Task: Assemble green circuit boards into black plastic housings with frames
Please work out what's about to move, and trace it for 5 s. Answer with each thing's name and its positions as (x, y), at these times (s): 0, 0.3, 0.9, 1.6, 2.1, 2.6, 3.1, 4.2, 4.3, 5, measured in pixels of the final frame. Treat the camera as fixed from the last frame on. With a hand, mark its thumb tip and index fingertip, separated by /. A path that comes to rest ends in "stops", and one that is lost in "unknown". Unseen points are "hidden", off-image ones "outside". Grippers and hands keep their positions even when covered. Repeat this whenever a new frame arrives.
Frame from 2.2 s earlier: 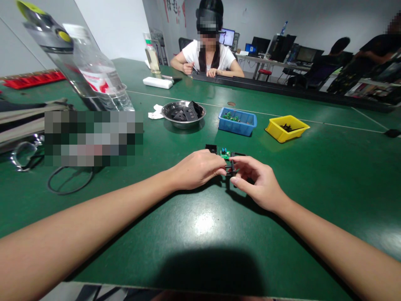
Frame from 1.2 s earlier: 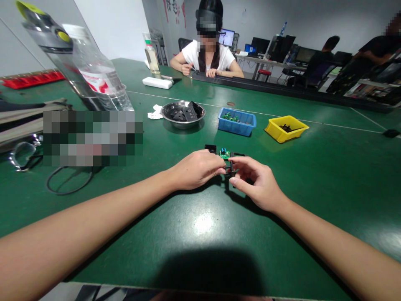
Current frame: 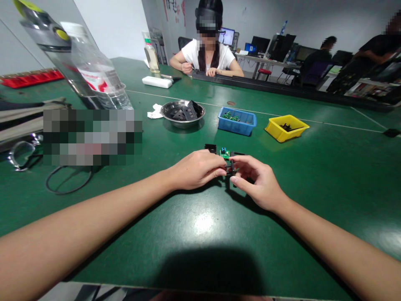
black plug piece with metal prongs: (229, 168) (230, 168) (230, 168) (230, 168) (230, 168) (229, 167) (229, 168) (252, 150) (253, 150) (258, 152)
left hand: (228, 173)/(224, 173) (228, 174)/(223, 173) (228, 173)/(223, 174) (227, 173)/(223, 174) (229, 176)/(223, 174) (227, 176)/(224, 173) (226, 176)/(225, 174) (214, 160)/(213, 145) (213, 159)/(213, 147) (211, 158)/(213, 148)
right hand: (229, 180)/(228, 162) (229, 180)/(228, 162) (230, 179)/(229, 161) (229, 180)/(229, 162) (230, 180)/(229, 162) (229, 180)/(228, 161) (229, 181)/(229, 162) (249, 156)/(252, 145) (250, 156)/(252, 146) (253, 156)/(252, 145)

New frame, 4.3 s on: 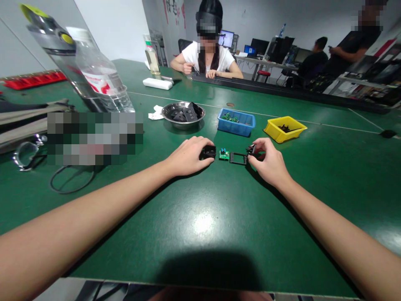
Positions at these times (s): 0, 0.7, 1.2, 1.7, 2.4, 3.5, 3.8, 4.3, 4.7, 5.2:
left hand: (213, 160)/(213, 148) (211, 158)/(213, 149) (211, 158)/(213, 149) (213, 160)/(218, 147) (217, 167)/(224, 157) stops
right hand: (250, 157)/(252, 146) (253, 157)/(251, 146) (252, 157)/(251, 145) (247, 160)/(241, 157) (238, 170)/(233, 170) (239, 165)/(230, 164) (241, 165)/(234, 166) (255, 155)/(248, 152) (255, 156)/(251, 155) (249, 154)/(247, 153)

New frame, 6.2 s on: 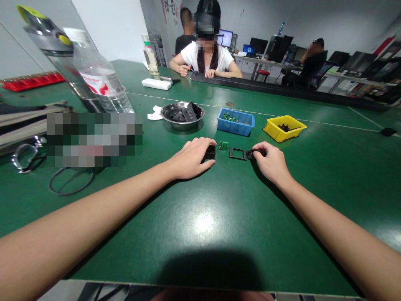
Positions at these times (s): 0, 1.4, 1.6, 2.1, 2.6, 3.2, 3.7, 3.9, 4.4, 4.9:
black plastic housing: (210, 152) (211, 153) (211, 153) (214, 154) (216, 159) stops
green circuit board: (223, 146) (226, 152) (226, 152) (224, 152) (227, 161) (229, 168) stops
left hand: (214, 161)/(216, 147) (218, 165)/(222, 156) (215, 163)/(219, 149) (214, 161)/(215, 153) (215, 165)/(222, 155) stops
right hand: (255, 152)/(251, 152) (243, 161)/(235, 165) (246, 160)/(237, 164) (231, 177)/(221, 160) (236, 171)/(228, 168) (236, 171)/(229, 169) (235, 171)/(230, 169) (235, 171)/(230, 169) (235, 172)/(231, 170) (236, 171)/(230, 165)

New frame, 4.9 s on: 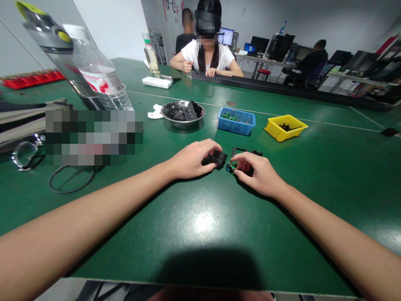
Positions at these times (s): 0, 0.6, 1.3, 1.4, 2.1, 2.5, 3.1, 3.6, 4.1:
right hand: (236, 171)/(231, 164) (241, 171)/(231, 165) (237, 169)/(235, 172) (237, 169)/(235, 172) (235, 172)/(233, 175) (237, 171)/(234, 174) (239, 169)/(237, 170) (246, 160)/(241, 160) (254, 160)/(247, 154)

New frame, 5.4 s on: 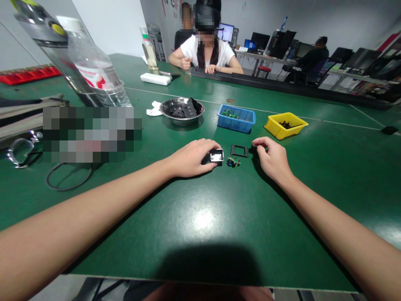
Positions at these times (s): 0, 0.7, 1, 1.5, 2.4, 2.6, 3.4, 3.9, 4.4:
left hand: (215, 164)/(219, 154) (215, 163)/(222, 152) (212, 161)/(223, 151) (211, 162)/(223, 152) (215, 163)/(221, 153) (216, 164)/(220, 154) (220, 176)/(223, 156) (220, 172)/(219, 158) (217, 169)/(217, 158)
right hand: (258, 147)/(251, 146) (235, 167)/(232, 164) (237, 168)/(234, 166) (239, 167)/(237, 168) (242, 164)/(235, 167) (242, 163)/(235, 167) (236, 163)/(233, 165) (235, 163)/(235, 165) (240, 162)/(236, 161)

